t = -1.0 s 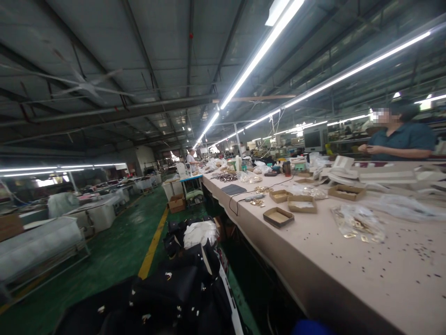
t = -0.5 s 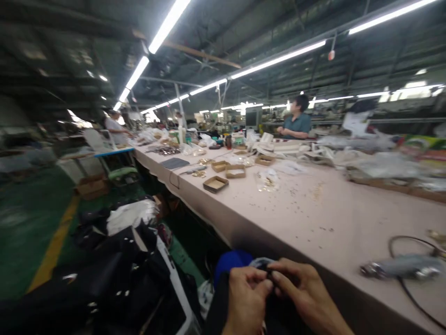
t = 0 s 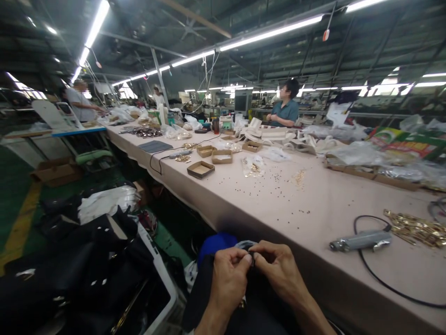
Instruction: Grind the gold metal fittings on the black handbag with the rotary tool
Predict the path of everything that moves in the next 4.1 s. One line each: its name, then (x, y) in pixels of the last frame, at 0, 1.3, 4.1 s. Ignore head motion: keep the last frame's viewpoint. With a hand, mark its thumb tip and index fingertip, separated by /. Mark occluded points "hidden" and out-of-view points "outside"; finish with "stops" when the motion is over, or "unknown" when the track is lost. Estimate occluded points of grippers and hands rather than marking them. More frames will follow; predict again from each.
black handbag: (244, 305) (243, 310) (238, 293)
right hand: (254, 255)/(249, 259) (252, 252)/(250, 262) (271, 243)/(271, 243)

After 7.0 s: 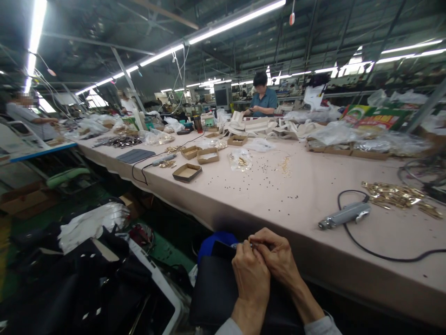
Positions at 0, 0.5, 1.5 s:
black handbag: (230, 294) (230, 298) (250, 302)

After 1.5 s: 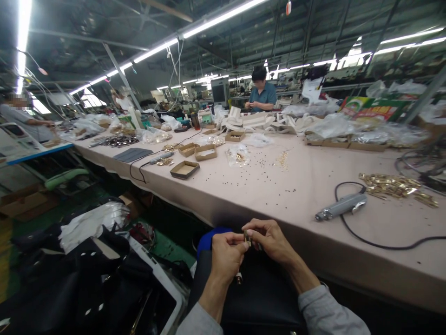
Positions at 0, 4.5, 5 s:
grey corded rotary tool: (341, 207) (314, 172) (313, 170)
right hand: (247, 233)/(243, 234) (305, 167)/(313, 171) (304, 166)/(314, 170)

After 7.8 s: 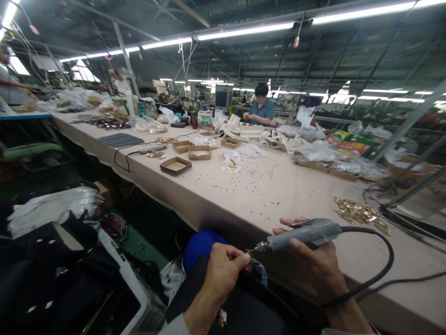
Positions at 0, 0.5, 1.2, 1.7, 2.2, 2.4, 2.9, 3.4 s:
black handbag: (236, 303) (236, 304) (236, 303) (236, 304) (238, 305) (239, 307) (242, 311) (241, 313)
gold metal fitting: (248, 262) (249, 262) (249, 262) (248, 263) (249, 263) (251, 264) (253, 266) (255, 268)
grey corded rotary tool: (302, 235) (303, 237) (302, 236) (302, 237) (310, 239) (311, 242) (302, 247) (284, 244)
left hand: (249, 256)/(250, 263) (247, 258)/(250, 264) (251, 258)/(251, 263) (249, 256)/(251, 263) (248, 258)/(252, 265) (249, 260)/(254, 266) (252, 260)/(256, 267) (255, 270)/(256, 273)
right hand: (293, 240)/(299, 223) (293, 240)/(300, 223) (295, 238)/(299, 224) (294, 238)/(294, 224) (291, 244)/(300, 224) (290, 252)/(298, 226) (285, 264)/(285, 231) (273, 276)/(260, 250)

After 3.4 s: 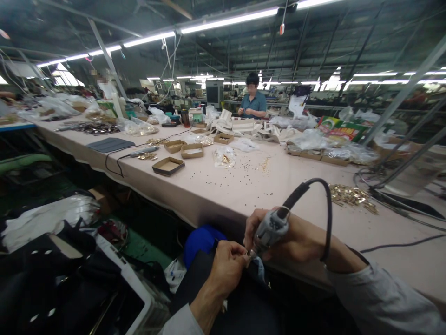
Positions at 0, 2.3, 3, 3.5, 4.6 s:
gold metal fitting: (249, 257) hidden hidden (239, 237) (252, 238)
grey corded rotary tool: (270, 231) (284, 175) (285, 175) (295, 177) (284, 220)
right hand: (260, 262)/(248, 239) (280, 169)/(288, 173) (281, 169)/(288, 173) (292, 171)/(297, 173) (280, 214)/(277, 211)

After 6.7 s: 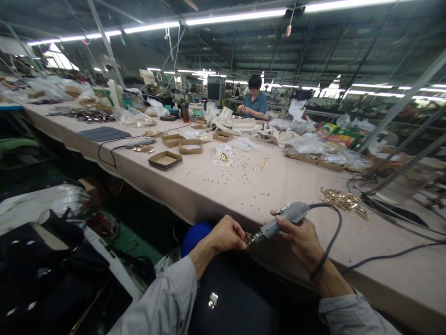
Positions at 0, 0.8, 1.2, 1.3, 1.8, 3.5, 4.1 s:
grey corded rotary tool: (282, 221) (283, 221) (284, 221) (285, 221) (286, 224) (268, 245) (317, 211)
right hand: (278, 217)/(278, 212) (279, 218)/(283, 210) (279, 219)/(284, 210) (279, 219)/(284, 209) (275, 225)/(284, 212) (265, 268)/(246, 241) (312, 204)/(318, 205)

